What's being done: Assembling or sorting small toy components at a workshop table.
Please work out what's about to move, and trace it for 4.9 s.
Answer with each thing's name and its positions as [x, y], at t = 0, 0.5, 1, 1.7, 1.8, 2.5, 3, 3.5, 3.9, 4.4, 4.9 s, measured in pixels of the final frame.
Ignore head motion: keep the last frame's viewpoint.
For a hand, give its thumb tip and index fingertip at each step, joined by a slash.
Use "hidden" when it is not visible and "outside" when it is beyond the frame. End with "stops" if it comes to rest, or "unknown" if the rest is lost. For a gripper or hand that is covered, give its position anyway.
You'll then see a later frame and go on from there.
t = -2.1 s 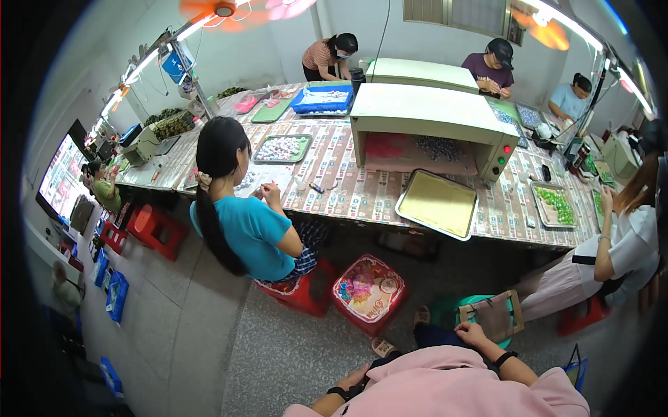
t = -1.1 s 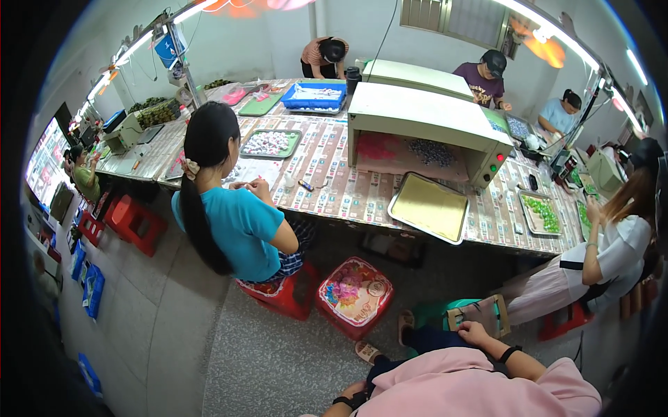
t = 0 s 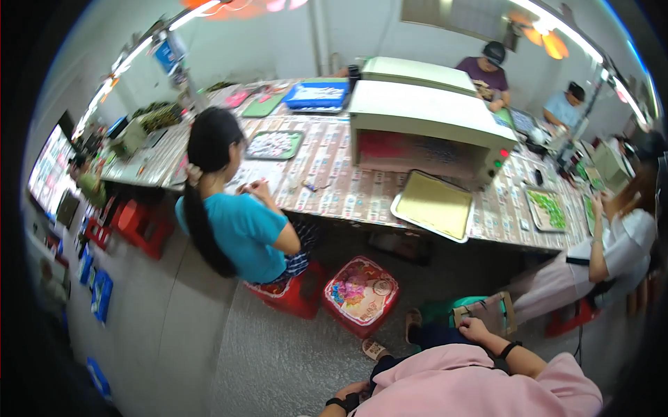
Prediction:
left hand: [366, 382]/[369, 385] [346, 361]/[350, 361] [361, 368]/[361, 365] outside outside outside outside outside outside outside unknown
right hand: [460, 329]/[459, 327] [458, 342]/[455, 340] [459, 365]/[459, 366] [439, 345]/[442, 349] [430, 352]/[434, 355] [320, 385]/[324, 384] [195, 365]/[195, 363] outside outside [164, 393]/[167, 393] [130, 378]/[133, 380]

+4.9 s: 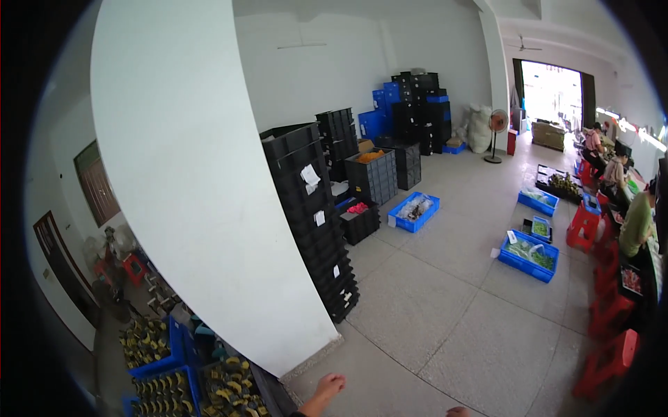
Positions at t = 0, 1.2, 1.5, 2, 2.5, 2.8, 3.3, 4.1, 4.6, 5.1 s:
black plastic crate with white paper lining: [290, 140] [290, 140] [290, 140] [283, 134] [261, 141] [351, 206] [458, 283] [423, 354] [401, 390] outside
left hand: [343, 382]/[345, 381] [360, 210]/[359, 209] [304, 145]/[301, 135] [294, 142]/[288, 130] [349, 125]/[344, 122] [421, 149]/[421, 153] [475, 254]/[474, 253] [467, 320]/[461, 333] [469, 322]/[458, 337] [427, 384]/[432, 395]
right hand: [449, 414]/[446, 413] [422, 259]/[421, 259] [415, 248]/[417, 248] [384, 223]/[385, 224] [391, 244]/[392, 245] [397, 253]/[398, 254] [394, 262]/[394, 264] [372, 298]/[372, 302] [367, 333]/[372, 342] [343, 391]/[346, 399]

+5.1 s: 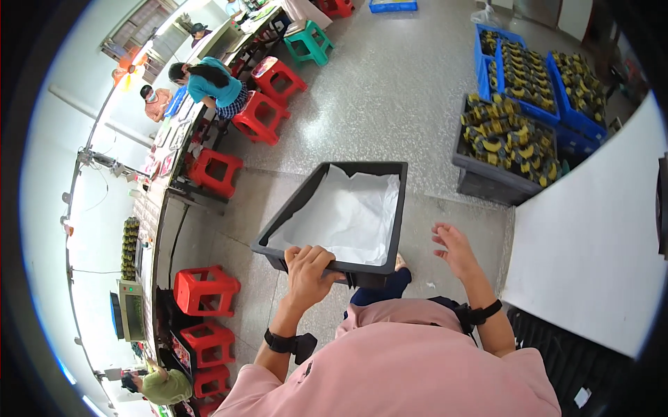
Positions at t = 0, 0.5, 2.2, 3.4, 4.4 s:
black plastic crate with white paper lining: [337, 221] [338, 149] [315, 77] [316, 64] [325, 69]
left hand: [344, 276]/[331, 264] [338, 162]/[332, 152] [312, 69]/[311, 72] [315, 51]/[314, 57] [333, 52]/[330, 52]
right hand: [440, 232]/[435, 228] [377, 148]/[378, 156] [391, 43]/[392, 44] [350, 18]/[351, 20] [347, 24]/[346, 29]

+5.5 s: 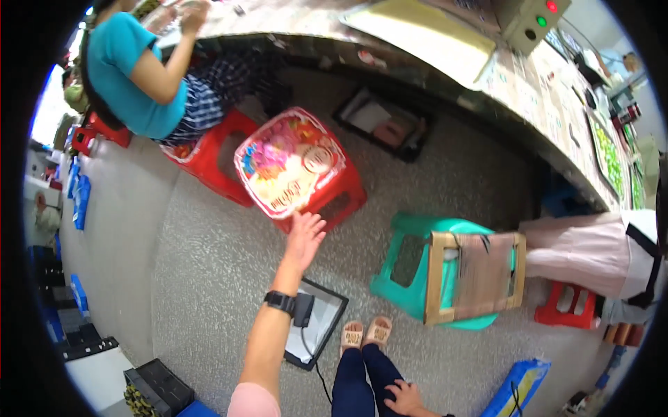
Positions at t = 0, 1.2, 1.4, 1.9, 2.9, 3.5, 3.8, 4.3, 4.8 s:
red plastic stool with floral seat: [294, 167] [184, 322] [181, 408] outside [81, 255] [90, 158] [102, 127] [125, 102] [140, 98]
left hand: [293, 217]/[312, 216] [182, 387]/[186, 369] outside outside [70, 279]/[77, 273] [75, 165]/[83, 163] [88, 133]/[95, 131] [110, 106]/[118, 107] [128, 98]/[133, 99]
right hand: [388, 398]/[390, 387] [463, 374]/[464, 366] [436, 368]/[439, 361] outside/[300, 416] [163, 295]/[168, 296] [126, 228]/[132, 230] [133, 197]/[135, 202] [117, 172]/[119, 175] [99, 188]/[101, 193]

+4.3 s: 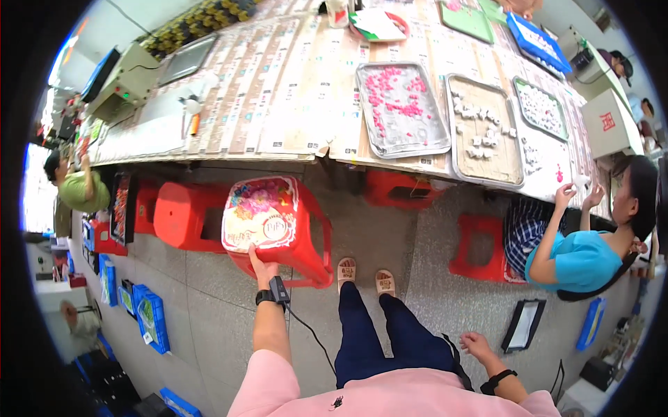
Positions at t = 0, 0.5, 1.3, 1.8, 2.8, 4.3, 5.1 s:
black plastic crate with white paper lining: [523, 325] [523, 325] [523, 325] [523, 325] [526, 322] [581, 272] [581, 267]
red plastic stool with floral seat: [271, 224] [271, 203] [314, 240] [421, 310] [519, 338] [517, 262] [543, 253]
left hand: [252, 245]/[260, 237] [259, 211]/[261, 206] [342, 258]/[346, 256] [435, 343]/[435, 344] [533, 355]/[522, 346] [545, 274]/[541, 272] [544, 338]/[534, 338]
right hand: [462, 339]/[460, 340] [417, 372]/[415, 372] [404, 398]/[403, 394] [451, 410]/[448, 408] [511, 348]/[506, 351] [564, 315]/[562, 316] [552, 354]/[548, 354]

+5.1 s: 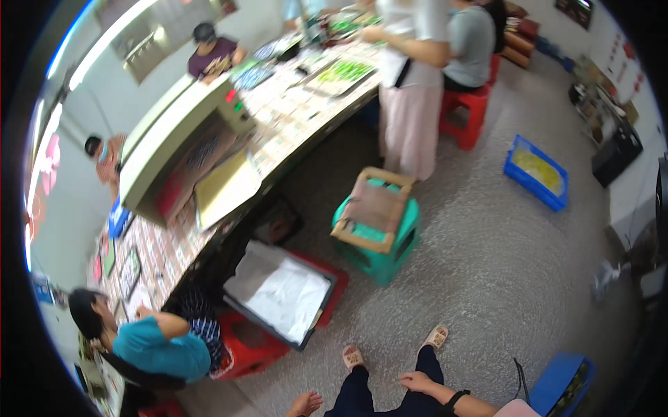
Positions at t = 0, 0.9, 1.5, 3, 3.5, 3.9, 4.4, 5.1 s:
wood-framed mesh sieve: [373, 208] [373, 208] [373, 208] [373, 208] [368, 208] [364, 219] [373, 231] [409, 217]
left hand: [310, 392]/[315, 392] [340, 304]/[341, 300] [508, 106]/[519, 107] [430, 248]/[430, 247] [378, 223]/[377, 220] [379, 215]/[381, 217] [348, 268]/[349, 268] [331, 298]/[331, 299]
right hand: [399, 381]/[400, 381] [538, 334]/[534, 337] [533, 178]/[527, 177] [478, 183]/[473, 187] [393, 163]/[389, 166] [392, 166]/[389, 167] [362, 213]/[347, 197] [391, 207]/[378, 185]

